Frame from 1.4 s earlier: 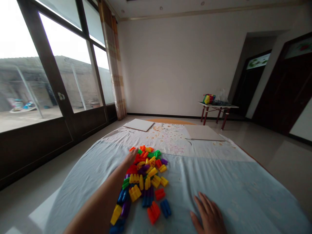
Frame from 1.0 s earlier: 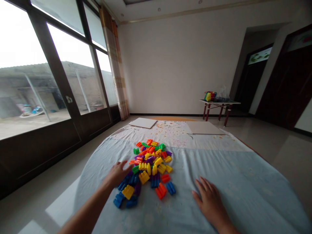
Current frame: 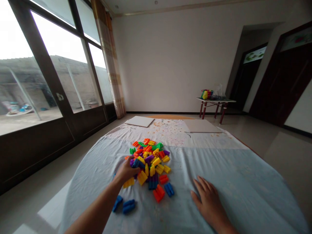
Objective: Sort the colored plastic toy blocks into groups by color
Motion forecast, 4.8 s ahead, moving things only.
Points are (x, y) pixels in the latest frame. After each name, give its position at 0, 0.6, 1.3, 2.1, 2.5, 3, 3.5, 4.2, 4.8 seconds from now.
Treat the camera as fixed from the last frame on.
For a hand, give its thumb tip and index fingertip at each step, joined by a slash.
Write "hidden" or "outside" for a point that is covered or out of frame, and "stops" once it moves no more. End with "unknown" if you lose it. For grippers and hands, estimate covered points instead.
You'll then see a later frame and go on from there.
pile of colored plastic toy blocks: (148, 166) (150, 166) (146, 167) (143, 169) (136, 170) stops
left hand: (140, 168)/(136, 157) (154, 150)/(149, 143) unknown
right hand: (192, 192)/(194, 181) (191, 192)/(193, 181) (193, 193)/(194, 182) (150, 138)/(152, 138) (132, 144)/(133, 144) (149, 148)/(148, 154) (174, 160)/(174, 158) (171, 165)/(172, 160) (170, 163)/(170, 160)

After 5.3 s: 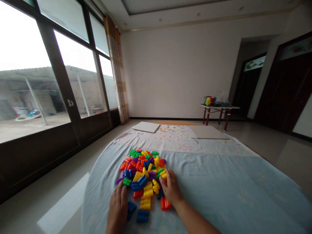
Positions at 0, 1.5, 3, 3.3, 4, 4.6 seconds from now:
right hand: (160, 179)/(163, 170) (199, 187)/(194, 194) unknown

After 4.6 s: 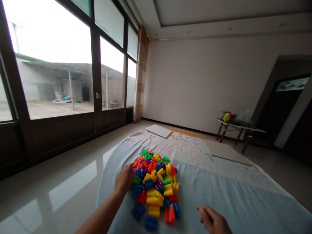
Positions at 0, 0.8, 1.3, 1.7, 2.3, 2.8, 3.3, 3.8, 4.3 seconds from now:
pile of colored plastic toy blocks: (155, 183) (155, 187) (166, 193) (172, 191) (176, 198) (185, 192) (182, 186) (183, 188) (183, 201)
left hand: (133, 168)/(135, 164) (128, 168)/(130, 165) (129, 167)/(130, 164) (126, 167)/(129, 165) (127, 165)/(128, 164) (128, 165)/(129, 164) (131, 169)/(130, 163) stops
right hand: (198, 205)/(194, 209) (140, 169)/(142, 167) (172, 178)/(172, 176) (133, 181)/(134, 172) (165, 191)/(164, 188) (134, 233)/(134, 219) (144, 163)/(144, 157) (155, 159)/(154, 155) (169, 165)/(169, 164)

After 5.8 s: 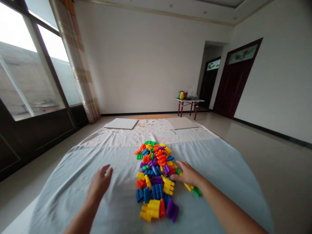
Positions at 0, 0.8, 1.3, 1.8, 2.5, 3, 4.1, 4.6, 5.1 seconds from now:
pile of colored plastic toy blocks: (156, 174) (153, 174) (151, 174) (146, 173) (144, 175) (150, 178) (150, 180) (146, 177) (144, 178)
left hand: (116, 167)/(117, 165) (136, 169)/(139, 167) (134, 169)/(139, 169) (130, 171)/(134, 168) (124, 172)/(123, 167) (125, 170)/(127, 165) (121, 169)/(124, 164) (110, 180)/(113, 174) (108, 185)/(113, 178)
right hand: (172, 177)/(176, 161) (152, 151)/(155, 150) (146, 146)/(147, 146) (137, 149)/(142, 148) unknown

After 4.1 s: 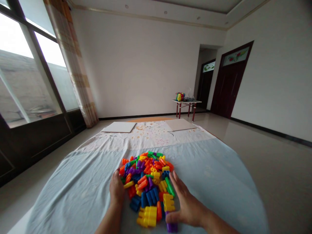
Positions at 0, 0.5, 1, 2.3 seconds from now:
left hand: (119, 173)/(122, 168) (107, 185)/(111, 179) (105, 190)/(111, 183) (108, 181)/(107, 177)
right hand: (168, 220)/(171, 175) (141, 232)/(154, 177) (164, 193)/(167, 172) (166, 158)/(163, 158)

